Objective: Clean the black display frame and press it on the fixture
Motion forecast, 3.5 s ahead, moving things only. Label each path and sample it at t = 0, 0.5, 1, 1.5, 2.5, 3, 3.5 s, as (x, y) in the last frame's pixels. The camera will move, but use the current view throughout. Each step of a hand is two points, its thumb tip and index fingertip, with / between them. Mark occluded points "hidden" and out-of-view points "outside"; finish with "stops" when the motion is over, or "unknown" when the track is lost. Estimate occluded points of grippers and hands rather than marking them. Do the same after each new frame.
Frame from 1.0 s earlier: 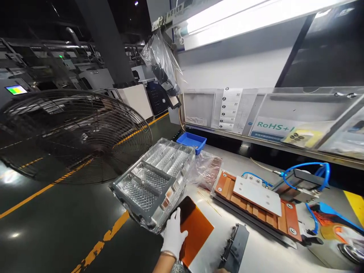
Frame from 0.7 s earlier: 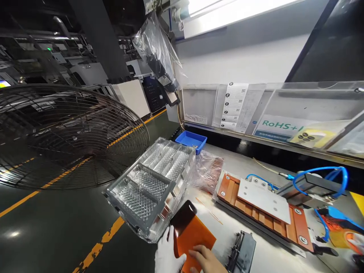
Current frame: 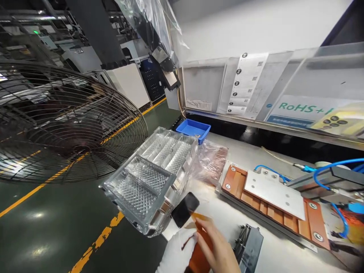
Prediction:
single amber film sheet: (201, 231) (215, 244) (251, 229) (264, 227) (292, 221) (276, 193) (274, 193)
stack of amber film sheets: (199, 254) (212, 255) (209, 238) (206, 225) stops
left hand: (194, 237)/(199, 233) (216, 246)/(214, 246) unknown
right hand: (198, 236)/(195, 222) (227, 239)/(221, 238) (281, 229)/(271, 225) unknown

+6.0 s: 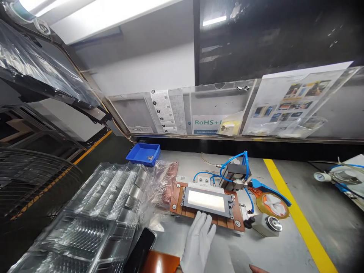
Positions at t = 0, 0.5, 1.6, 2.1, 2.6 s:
black display frame: (207, 202) (208, 201) (207, 203) (209, 268) (211, 267)
left hand: (198, 223)/(200, 214) (206, 209)/(209, 200) (187, 202)/(186, 200) (171, 253)/(172, 233) outside

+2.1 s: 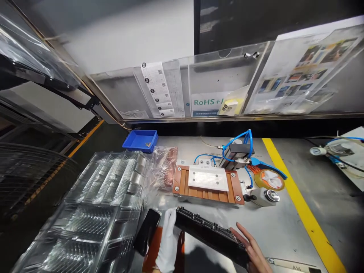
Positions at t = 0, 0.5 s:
left hand: (176, 229)/(175, 212) (207, 254)/(206, 245)
right hand: (247, 242)/(234, 225) (230, 247)/(224, 231)

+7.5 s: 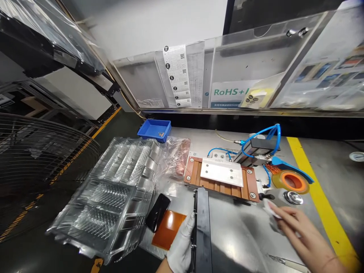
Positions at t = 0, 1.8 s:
black display frame: (202, 231) (211, 244)
white wiping cloth: (272, 215) (226, 261)
left hand: (192, 214)/(200, 211) (205, 224)/(215, 218)
right hand: (279, 223)/(268, 207) (226, 263)/(217, 259)

